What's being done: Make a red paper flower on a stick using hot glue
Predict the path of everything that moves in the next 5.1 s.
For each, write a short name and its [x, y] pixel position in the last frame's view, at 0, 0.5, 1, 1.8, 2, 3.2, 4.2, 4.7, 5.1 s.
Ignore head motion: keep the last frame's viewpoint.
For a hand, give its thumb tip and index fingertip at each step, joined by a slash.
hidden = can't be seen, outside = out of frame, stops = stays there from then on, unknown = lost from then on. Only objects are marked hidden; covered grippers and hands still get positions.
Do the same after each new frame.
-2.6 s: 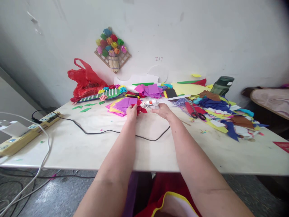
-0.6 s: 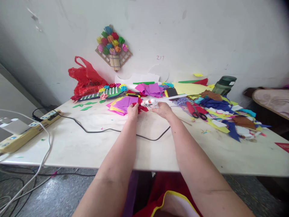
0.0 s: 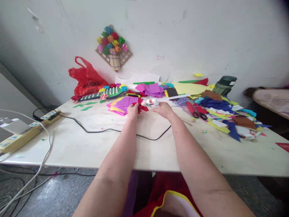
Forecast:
red paper flower: [141, 106] [141, 106] [141, 106] [141, 106] [141, 106] [141, 105] [148, 106] [150, 109] [150, 109]
white hot glue gun: [152, 102] [154, 100] [154, 100] [152, 102] [152, 102] [169, 91] [151, 118] stops
left hand: [139, 103]/[139, 104] [139, 103]/[139, 104] [138, 103]/[138, 104] [138, 103]/[139, 104] [139, 103]/[139, 104] [139, 101]/[138, 103] [148, 102]/[146, 105] [152, 105]/[150, 108] [153, 106]/[149, 108]
right hand: [152, 109]/[152, 108] [153, 107]/[154, 109] [153, 107]/[155, 109] [153, 109]/[153, 108] [153, 109]/[153, 108] [159, 96]/[159, 98] [155, 104]/[154, 102] [152, 106]/[150, 106] [153, 107]/[150, 107]

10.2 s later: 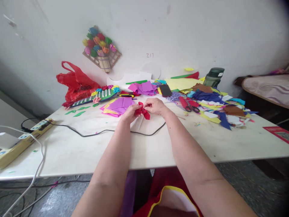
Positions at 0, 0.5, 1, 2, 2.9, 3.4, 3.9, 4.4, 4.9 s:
red paper flower: [142, 111] [142, 111] [142, 110] [142, 110] [143, 111] [143, 111] [145, 109] [147, 111] [148, 110]
right hand: [146, 108]/[143, 109] [147, 106]/[143, 108] [146, 107]/[144, 107] [145, 106]/[144, 107] [147, 106]/[145, 109] [147, 107]/[145, 109] [150, 103]/[147, 98] [149, 103]/[147, 104] [148, 102]/[148, 103]

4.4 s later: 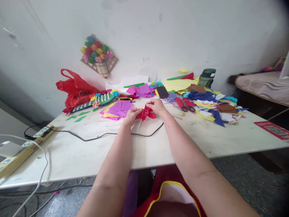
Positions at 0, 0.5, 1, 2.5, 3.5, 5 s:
red paper flower: [146, 113] [147, 112] [147, 113] [142, 107] [140, 114] [141, 114]
left hand: [145, 110]/[141, 112] [146, 111]/[144, 111] [146, 112]/[142, 113] [140, 107]/[137, 109] [138, 109]/[138, 111] [140, 110]/[139, 112]
right hand: [147, 105]/[146, 106] [146, 104]/[146, 105] [145, 104]/[147, 105] [146, 103]/[146, 103] [142, 109]/[143, 108] [143, 108]/[143, 108]

